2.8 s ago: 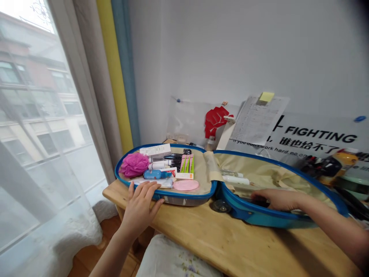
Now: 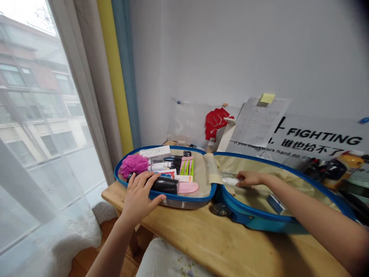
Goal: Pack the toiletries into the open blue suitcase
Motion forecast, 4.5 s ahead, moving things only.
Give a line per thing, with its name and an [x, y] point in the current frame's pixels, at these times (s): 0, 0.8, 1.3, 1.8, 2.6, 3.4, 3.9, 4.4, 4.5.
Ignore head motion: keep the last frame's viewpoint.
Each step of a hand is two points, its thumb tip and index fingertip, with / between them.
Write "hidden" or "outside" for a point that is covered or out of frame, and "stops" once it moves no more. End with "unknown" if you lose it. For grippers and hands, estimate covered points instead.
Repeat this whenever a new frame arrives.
white tube: [233, 181] [206, 153] [162, 170] [164, 164] [161, 161] [170, 150] [152, 160] [159, 160] [159, 160]
right hand: [235, 181]/[237, 180] [214, 156]/[211, 156] [165, 173]/[166, 169] [170, 164]/[170, 160] [165, 159]/[168, 155] [169, 140]/[171, 137] [144, 158]/[145, 155] [173, 148]/[174, 146] [189, 146]/[190, 144]

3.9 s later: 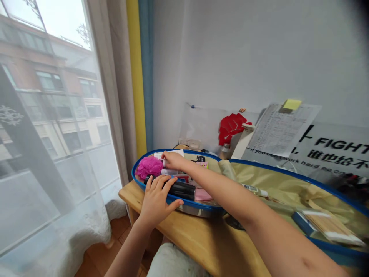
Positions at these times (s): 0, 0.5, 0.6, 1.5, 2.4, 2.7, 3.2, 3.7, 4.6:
clear bottle with white cap: [254, 190] [254, 190] [254, 190] [256, 170] [172, 172] stops
small slim clear item with red tip: hidden hidden hidden [270, 197] [270, 197] [270, 197] [270, 197] [265, 194] [270, 168]
right hand: [160, 160]/[159, 158] [188, 153]/[189, 150] [204, 152]/[205, 150] [262, 173]/[264, 173] [176, 175]/[176, 168] [189, 168]/[188, 161] [263, 182]/[265, 184] [258, 190]/[257, 190] [261, 166]/[261, 172]

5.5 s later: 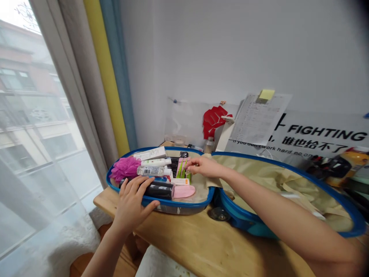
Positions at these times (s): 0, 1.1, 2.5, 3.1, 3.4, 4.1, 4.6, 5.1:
small slim clear item with red tip: [188, 171] [183, 181] [186, 184] [181, 182] stops
pack of cotton swabs: [301, 203] [301, 203] [301, 203] [301, 203] [301, 203] [301, 203] [301, 208] [251, 165]
right hand: [188, 169]/[184, 170] [182, 178]/[183, 177] [192, 186]/[189, 179] [188, 177]/[182, 178] [187, 184]/[179, 182] [198, 160]/[192, 159] [290, 200]/[287, 192] [251, 172]/[247, 157]

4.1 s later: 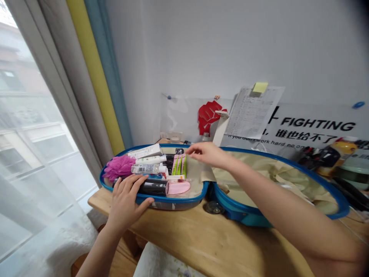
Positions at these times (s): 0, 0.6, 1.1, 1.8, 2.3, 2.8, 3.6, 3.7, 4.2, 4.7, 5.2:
pack of cotton swabs: [295, 191] [291, 197] [244, 158] [175, 165] stops
white and blue box: hidden [286, 201] [286, 201] [286, 201] [286, 201] [282, 198] [167, 166] [166, 167] [166, 170] stops
left hand: [149, 194]/[147, 176] [149, 193]/[147, 176] [149, 193]/[148, 176] [150, 193]/[147, 176] [150, 193]/[148, 176] [150, 193]/[147, 176] [152, 193]/[148, 176] [152, 193]/[148, 176] [151, 193]/[148, 175] [152, 194]/[147, 171] [192, 200]/[191, 188]
right hand: [192, 156]/[186, 155] [282, 190]/[279, 183] [244, 165]/[240, 150] [181, 167]/[177, 159] [262, 178]/[267, 179] [267, 174]/[270, 174] [181, 176]/[173, 158] [179, 177]/[170, 158] [175, 181]/[165, 156] [243, 202]/[233, 184] [273, 219]/[269, 212]

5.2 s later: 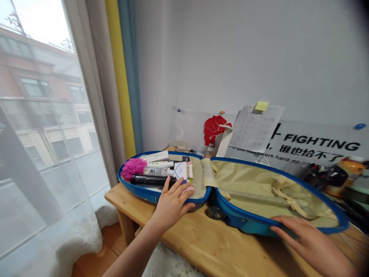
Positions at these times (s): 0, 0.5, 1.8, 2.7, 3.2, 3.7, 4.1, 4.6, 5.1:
white and blue box: [180, 171] [180, 171] [164, 162] [198, 156] [268, 224] stops
long white carton: [155, 157] [155, 157] [155, 157] [155, 157] [155, 157] [155, 157] [155, 157] [156, 150] [155, 150]
open blue suitcase: [211, 187] [199, 188] [180, 183] stops
left hand: [195, 202]/[196, 191] [173, 197]/[178, 190] [170, 168]/[157, 165] [195, 164]/[188, 150] [263, 233]/[251, 209] unknown
right hand: [270, 228]/[268, 222] [254, 238]/[251, 235] [303, 252]/[298, 227] [303, 254]/[298, 231] [301, 254]/[297, 231] [302, 254]/[296, 231] [303, 254]/[296, 230] [305, 257]/[299, 232] [307, 259]/[301, 235]

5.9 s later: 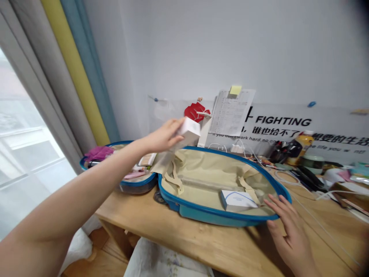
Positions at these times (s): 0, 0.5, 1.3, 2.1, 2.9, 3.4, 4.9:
black cylindrical bottle: [111, 169] [111, 169] [111, 169] [110, 165] [176, 164] [211, 197] [206, 202]
long white carton: [183, 132] [209, 185] [209, 192] [202, 191] stops
left hand: [182, 138]/[187, 119] [214, 191]/[220, 174] [212, 199]/[216, 187] [110, 169]/[122, 160] [177, 162]/[185, 145] [209, 204]/[212, 186] [200, 199]/[209, 196]

